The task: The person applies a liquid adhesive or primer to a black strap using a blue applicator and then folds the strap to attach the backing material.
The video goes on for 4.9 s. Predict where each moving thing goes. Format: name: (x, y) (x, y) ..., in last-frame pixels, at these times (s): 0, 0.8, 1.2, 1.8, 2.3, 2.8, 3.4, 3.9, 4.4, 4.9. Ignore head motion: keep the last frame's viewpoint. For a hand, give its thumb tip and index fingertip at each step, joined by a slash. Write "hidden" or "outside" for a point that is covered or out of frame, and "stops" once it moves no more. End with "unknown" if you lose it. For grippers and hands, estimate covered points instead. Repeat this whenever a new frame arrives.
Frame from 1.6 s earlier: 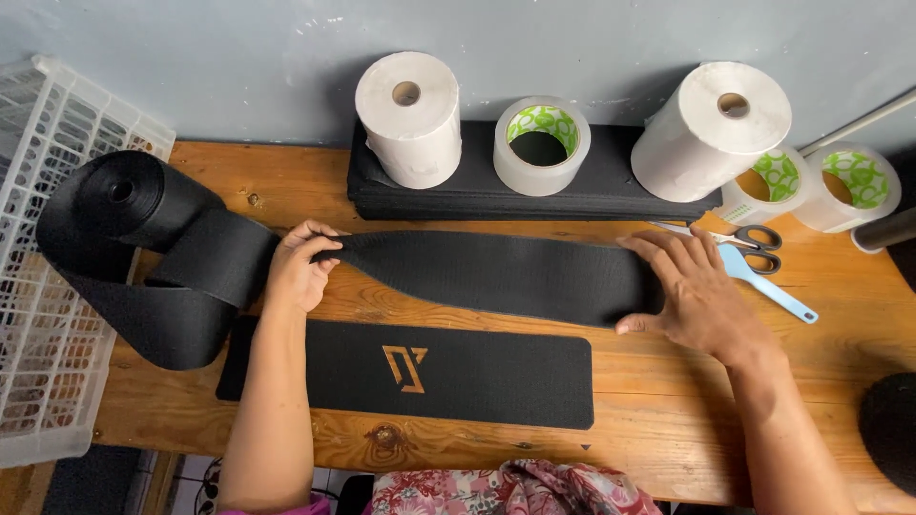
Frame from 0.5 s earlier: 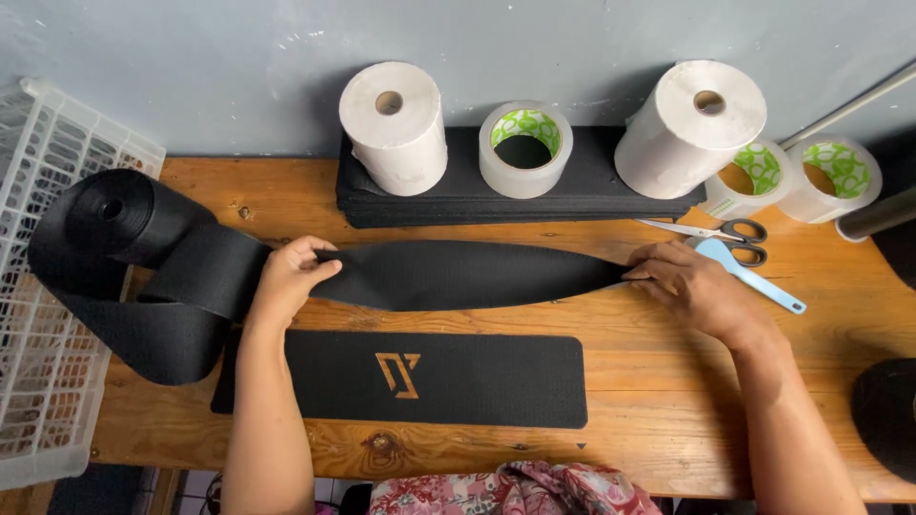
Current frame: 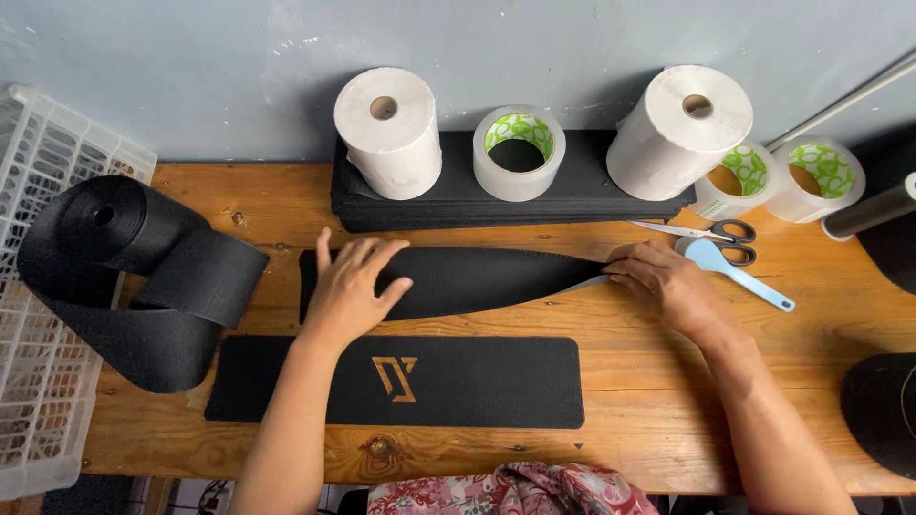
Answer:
black fabric strap: (458, 280) (451, 273) (450, 281) (442, 279) (447, 278) (459, 280) (489, 279) (486, 283) (457, 275) (450, 271)
left hand: (405, 282)/(406, 243) (433, 293)/(432, 256) (428, 291)/(426, 271) (422, 292)/(419, 267) (430, 297)/(422, 264) (445, 299)/(439, 263) (462, 293)/(457, 268) (461, 292)/(470, 261) (451, 285)/(448, 268) (440, 284)/(440, 261)
right hand: (611, 278)/(608, 275) (598, 279)/(597, 275) (607, 269)/(615, 222) (614, 198)/(616, 192) (678, 295)/(685, 309) (772, 361)/(775, 356) (521, 295)/(518, 258) (515, 288)/(527, 282) (557, 289)/(556, 262) (590, 281)/(588, 254)

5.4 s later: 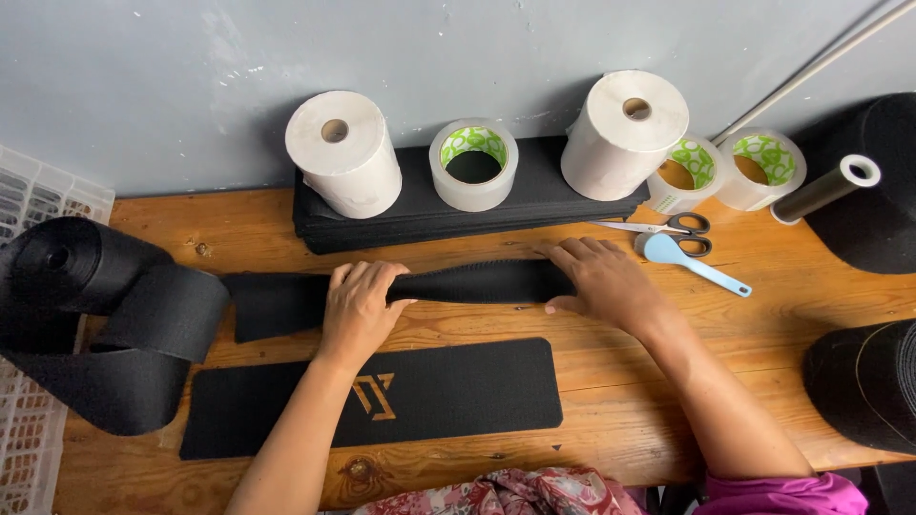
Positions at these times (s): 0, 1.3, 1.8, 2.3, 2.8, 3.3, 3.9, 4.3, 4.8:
black fabric strap: (417, 286) (475, 290) (503, 289) (528, 292) (547, 288) (547, 288) (526, 301) (518, 306) (482, 300)
left hand: (407, 298)/(405, 274) (439, 311)/(439, 281) (442, 312)/(440, 286) (439, 309)/(436, 287) (420, 306)/(413, 291) (408, 306)/(407, 283) (449, 315)/(449, 290) (457, 318)/(456, 299) (450, 310)/(452, 296)
right hand: (545, 310)/(548, 259) (541, 280)/(532, 266) (521, 297)/(518, 277) (511, 312)/(504, 278) (505, 291)/(512, 283) (514, 285)/(516, 281) (487, 296)/(497, 301) (478, 304)/(488, 302) (490, 294)/(494, 298)

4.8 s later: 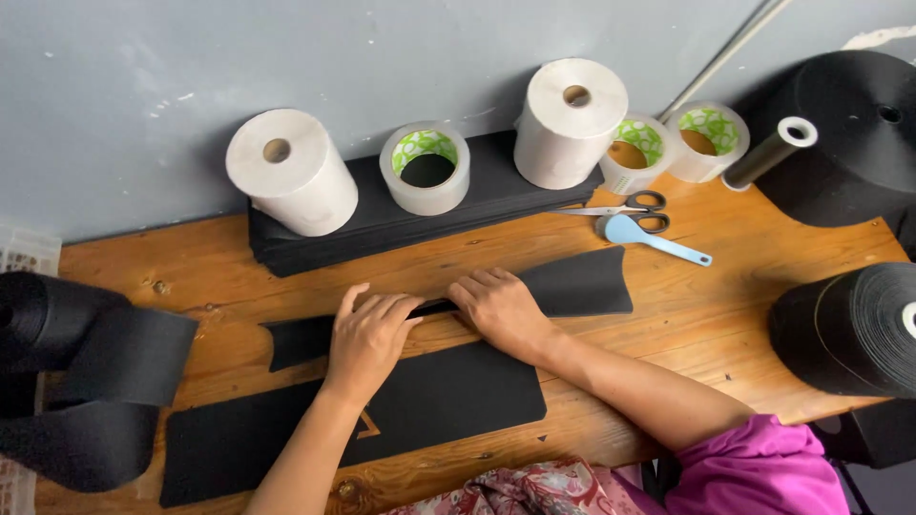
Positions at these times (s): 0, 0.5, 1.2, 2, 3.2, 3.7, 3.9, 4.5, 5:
black fabric strap: (449, 303) (397, 293) (371, 286) (413, 296) (422, 313) (415, 302) (414, 301) (388, 296) (387, 297)
left hand: (418, 317)/(419, 303) (364, 304)/(359, 296) (334, 302)/(329, 289) (381, 313)/(381, 292) (427, 318)/(422, 311) (400, 315)/(400, 295) (398, 314)/(398, 294) (369, 309)/(366, 294) (369, 312)/(364, 292)
right hand: (456, 296)/(461, 300) (489, 281)/(485, 272) (515, 268)/(510, 260) (498, 272)/(496, 268) (452, 299)/(455, 300) (470, 280)/(473, 282) (471, 280)/(474, 282) (498, 267)/(495, 274) (515, 266)/(513, 262)

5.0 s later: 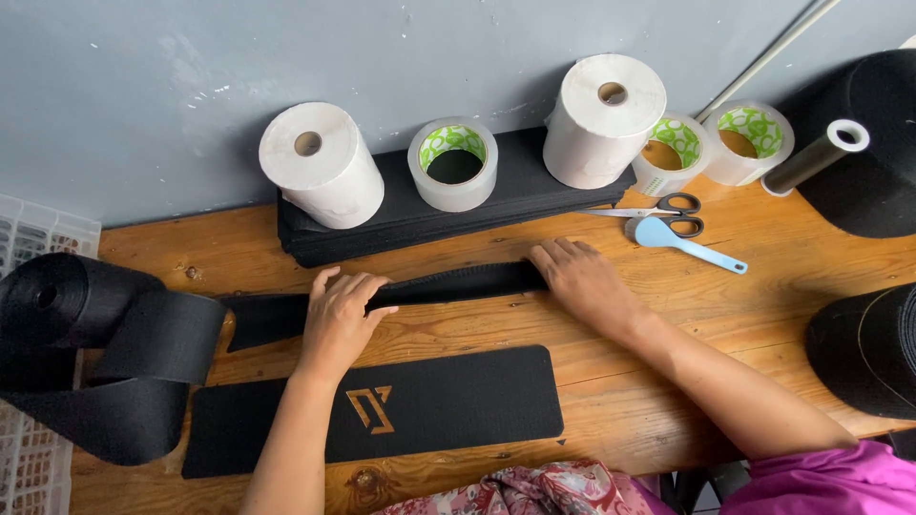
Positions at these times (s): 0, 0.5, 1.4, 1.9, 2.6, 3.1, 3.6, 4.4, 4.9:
black fabric strap: (409, 292) (409, 290) (413, 291) (412, 294) (452, 297) (488, 288) (491, 280) (496, 263) (496, 274)
light blue plastic applicator: (688, 246) (688, 246) (688, 246) (688, 246) (688, 246) (688, 246) (688, 246) (683, 229) (685, 225)
left hand: (391, 306)/(387, 286) (390, 308)/(385, 287) (391, 307)/(387, 286) (395, 308)/(392, 288) (420, 318)/(417, 290) (422, 312)/(422, 290) (396, 306)/(392, 288) (358, 298)/(350, 283) (379, 324)/(364, 263)
right hand: (539, 268)/(538, 263) (560, 284)/(559, 255) (556, 273)/(563, 263) (559, 275)/(566, 265) (572, 283)/(564, 262) (537, 285)/(539, 271) (542, 282)/(543, 265) (572, 269)/(567, 249) (572, 282)/(561, 258)

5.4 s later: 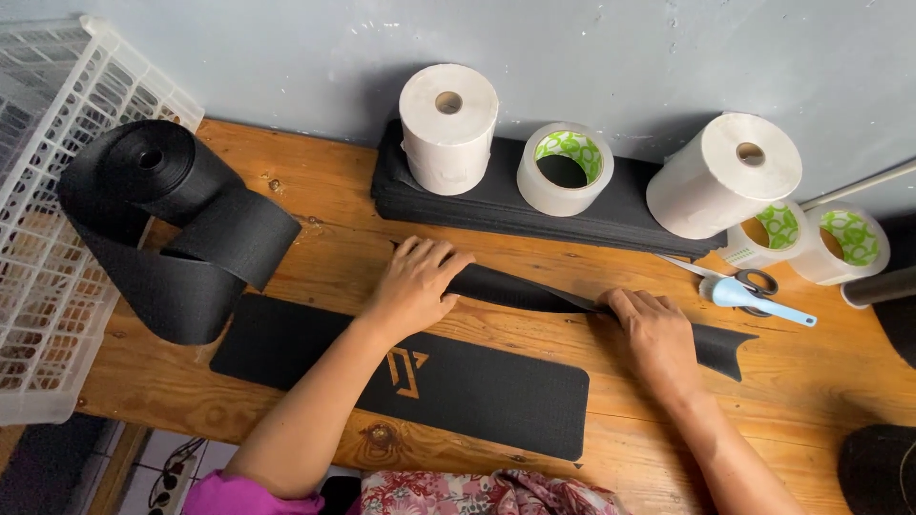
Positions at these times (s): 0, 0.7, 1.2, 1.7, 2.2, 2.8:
black fabric strap: (563, 302) (551, 307) (540, 308) (526, 299) (501, 283) (481, 273)
left hand: (454, 295)/(469, 261) (468, 287)/(475, 282) (491, 302)/(500, 296) (482, 298)/(502, 283) (467, 281)/(479, 270) (457, 274)/(469, 258)
right hand: (609, 318)/(610, 307) (592, 317)/(594, 318) (580, 313)/(585, 322) (589, 310)/(597, 315) (594, 317)/(601, 299) (614, 315)/(625, 293)

